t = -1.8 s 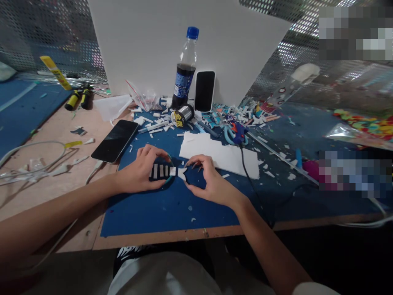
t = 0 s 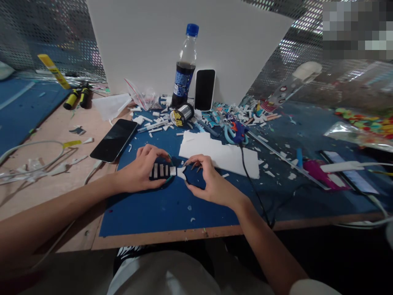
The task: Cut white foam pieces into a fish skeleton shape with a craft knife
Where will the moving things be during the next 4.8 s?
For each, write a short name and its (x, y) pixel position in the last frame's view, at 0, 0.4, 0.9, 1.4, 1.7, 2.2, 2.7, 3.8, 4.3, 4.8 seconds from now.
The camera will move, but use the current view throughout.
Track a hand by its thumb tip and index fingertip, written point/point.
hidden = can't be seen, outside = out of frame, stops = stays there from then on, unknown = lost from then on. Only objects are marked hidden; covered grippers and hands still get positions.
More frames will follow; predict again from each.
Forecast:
left hand: (164, 178)/(167, 161) (165, 177)/(168, 161) (164, 178)/(167, 160) (171, 180)/(173, 160) (172, 178)/(175, 160) (171, 178)/(177, 160) (170, 179)/(175, 161) (166, 178)/(170, 158) stops
right hand: (189, 184)/(189, 166) (188, 184)/(189, 166) (189, 185)/(189, 165) (190, 179)/(195, 175) (191, 186)/(195, 185) (193, 183)/(196, 185) (191, 176)/(193, 181) (187, 183)/(185, 166) (188, 183)/(186, 167) (190, 183)/(189, 163)

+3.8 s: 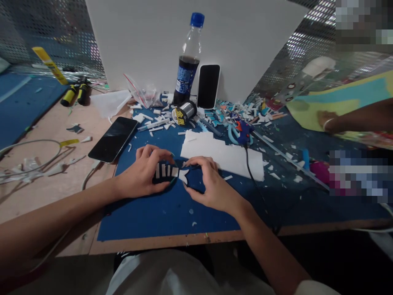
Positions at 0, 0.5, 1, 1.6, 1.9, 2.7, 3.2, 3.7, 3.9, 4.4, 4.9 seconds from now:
left hand: (167, 180)/(172, 160) (167, 179)/(172, 159) (169, 181)/(173, 158) (173, 182)/(179, 160) stops
right hand: (189, 185)/(187, 168) (189, 185)/(188, 169) (192, 185)/(191, 165) (195, 184)/(196, 178) (196, 184)/(197, 178) (195, 175)/(194, 179) (184, 192)/(197, 187) (192, 176)/(194, 183) (191, 174)/(193, 180) (202, 169)/(200, 163) (178, 207)/(190, 172)

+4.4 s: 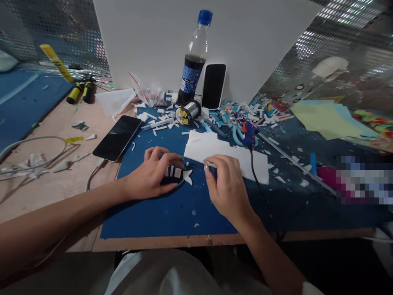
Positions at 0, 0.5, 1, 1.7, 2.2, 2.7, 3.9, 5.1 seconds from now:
left hand: (177, 181)/(181, 161) (176, 180)/(181, 160) (176, 181)/(182, 159) (169, 179)/(176, 159) (170, 179)/(176, 162) (172, 180)/(181, 174) (171, 180)/(180, 170) (170, 180)/(178, 164)
right hand: (206, 170)/(203, 164) (181, 208)/(194, 173) unknown

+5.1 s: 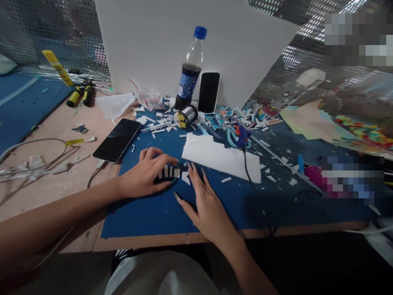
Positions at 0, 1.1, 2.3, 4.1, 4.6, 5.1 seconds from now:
spool of line with yellow label: (185, 117) (185, 117) (185, 117) (186, 104) (192, 88) (208, 82)
left hand: (169, 180)/(177, 165) (169, 180)/(175, 162) (163, 159)/(161, 146) (184, 100)/(183, 99) (171, 63)/(179, 87) (169, 92)/(166, 104)
right hand: (181, 196)/(191, 164) (183, 191)/(194, 161) (179, 162)/(169, 161) (199, 86)/(195, 87) (207, 61)/(190, 81) (218, 74)/(202, 75)

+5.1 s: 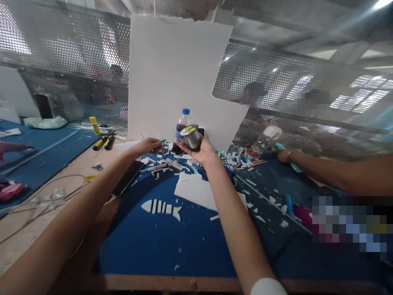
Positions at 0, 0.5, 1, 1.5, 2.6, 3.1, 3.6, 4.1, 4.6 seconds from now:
spool of line with yellow label: (191, 138) (210, 131) (200, 139) (197, 135) hidden (172, 158) stops
left hand: (165, 142)/(163, 150) (162, 148)/(159, 154) (163, 146)/(156, 154) (160, 140)/(157, 148) (154, 153)/(152, 162) (155, 142)/(154, 150) (160, 130)/(158, 141) (161, 127)/(159, 138) (159, 120)/(157, 133)
right hand: (197, 133)/(186, 134) (210, 131)/(202, 127) (189, 135)/(199, 133) (203, 128)/(185, 137) unknown

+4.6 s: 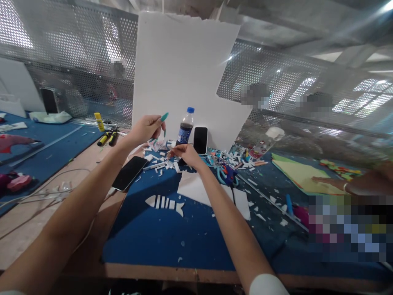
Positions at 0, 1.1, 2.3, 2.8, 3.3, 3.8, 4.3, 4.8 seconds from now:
left hand: (165, 118)/(163, 130) (169, 143)/(167, 151) (177, 148)/(177, 143) (174, 143)/(174, 142) (173, 148)/(177, 140) (172, 148)/(177, 141) (174, 144)/(175, 143) (175, 144)/(176, 149)
right hand: (170, 148)/(169, 154) (173, 150)/(171, 143) (183, 140)/(181, 140) (193, 138)/(192, 137) (178, 145)/(177, 144) (175, 149)/(171, 150) (178, 146)/(174, 146) (177, 146)/(175, 146)

